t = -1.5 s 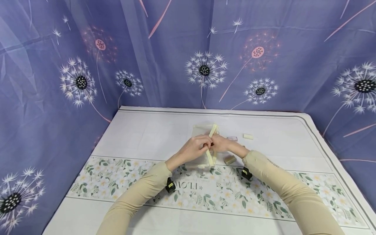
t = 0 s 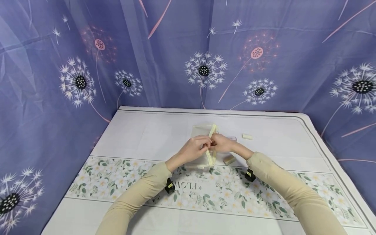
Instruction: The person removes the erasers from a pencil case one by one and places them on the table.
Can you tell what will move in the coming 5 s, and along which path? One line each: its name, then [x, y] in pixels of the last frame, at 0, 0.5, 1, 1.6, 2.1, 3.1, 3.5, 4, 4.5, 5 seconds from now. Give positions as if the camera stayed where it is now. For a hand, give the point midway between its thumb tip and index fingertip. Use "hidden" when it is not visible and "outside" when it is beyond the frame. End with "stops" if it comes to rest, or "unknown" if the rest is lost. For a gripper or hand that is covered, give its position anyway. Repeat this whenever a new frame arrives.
right hand: [211, 147] [212, 147] [212, 147] [213, 147] [213, 147] [217, 146] stops

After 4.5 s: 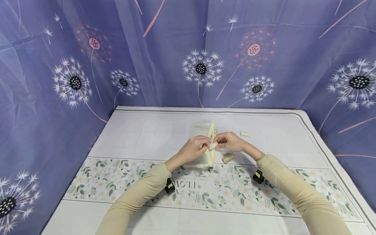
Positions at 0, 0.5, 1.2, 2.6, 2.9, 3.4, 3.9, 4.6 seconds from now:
cream white eraser: [213, 146] [214, 145] [215, 144] [220, 143] [220, 142] [222, 140] [223, 137] [226, 136]
right hand: [217, 145] [217, 145] [218, 143] [223, 143] [224, 142] [225, 140] [227, 137] [231, 136]

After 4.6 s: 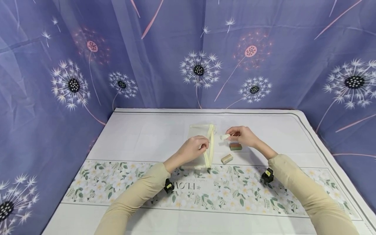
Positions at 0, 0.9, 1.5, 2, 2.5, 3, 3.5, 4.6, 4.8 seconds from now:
cream white eraser: [225, 136] [228, 136] [230, 135] [232, 134] [235, 134] [236, 133] [236, 132] [231, 131] [231, 131]
right hand: [229, 136] [232, 136] [234, 135] [236, 135] [238, 133] [241, 132] [240, 131] [235, 131] [235, 130]

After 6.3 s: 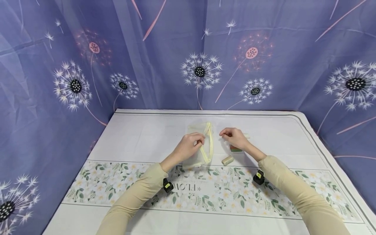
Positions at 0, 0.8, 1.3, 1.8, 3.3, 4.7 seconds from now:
right hand: [223, 135] [217, 140] [215, 141] [212, 144] [206, 150] [206, 152]

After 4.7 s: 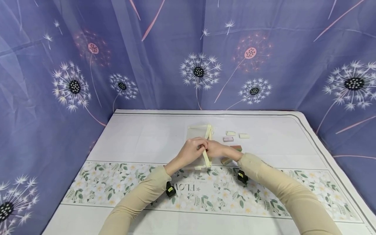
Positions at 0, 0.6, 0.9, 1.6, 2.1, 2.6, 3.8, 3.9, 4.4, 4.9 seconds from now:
bright pink eraser: hidden hidden hidden hidden hidden [197, 158] [199, 156] [199, 156] [204, 150] [205, 148]
left hand: [207, 147] [207, 147] [207, 148] [207, 147] [206, 146] [205, 145] [199, 144] stops

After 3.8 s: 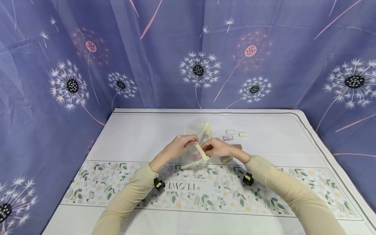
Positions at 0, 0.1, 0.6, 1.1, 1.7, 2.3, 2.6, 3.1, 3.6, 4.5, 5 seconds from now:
bright pink eraser: [199, 155] [199, 155] [204, 150] [205, 147] [206, 145] [208, 144] [208, 144] [210, 144] [211, 143] [214, 143] [215, 143]
right hand: [203, 153] [204, 152] [205, 150] [207, 149] [208, 146] [212, 145] [212, 145] [214, 145] [215, 144] [218, 144] [221, 144]

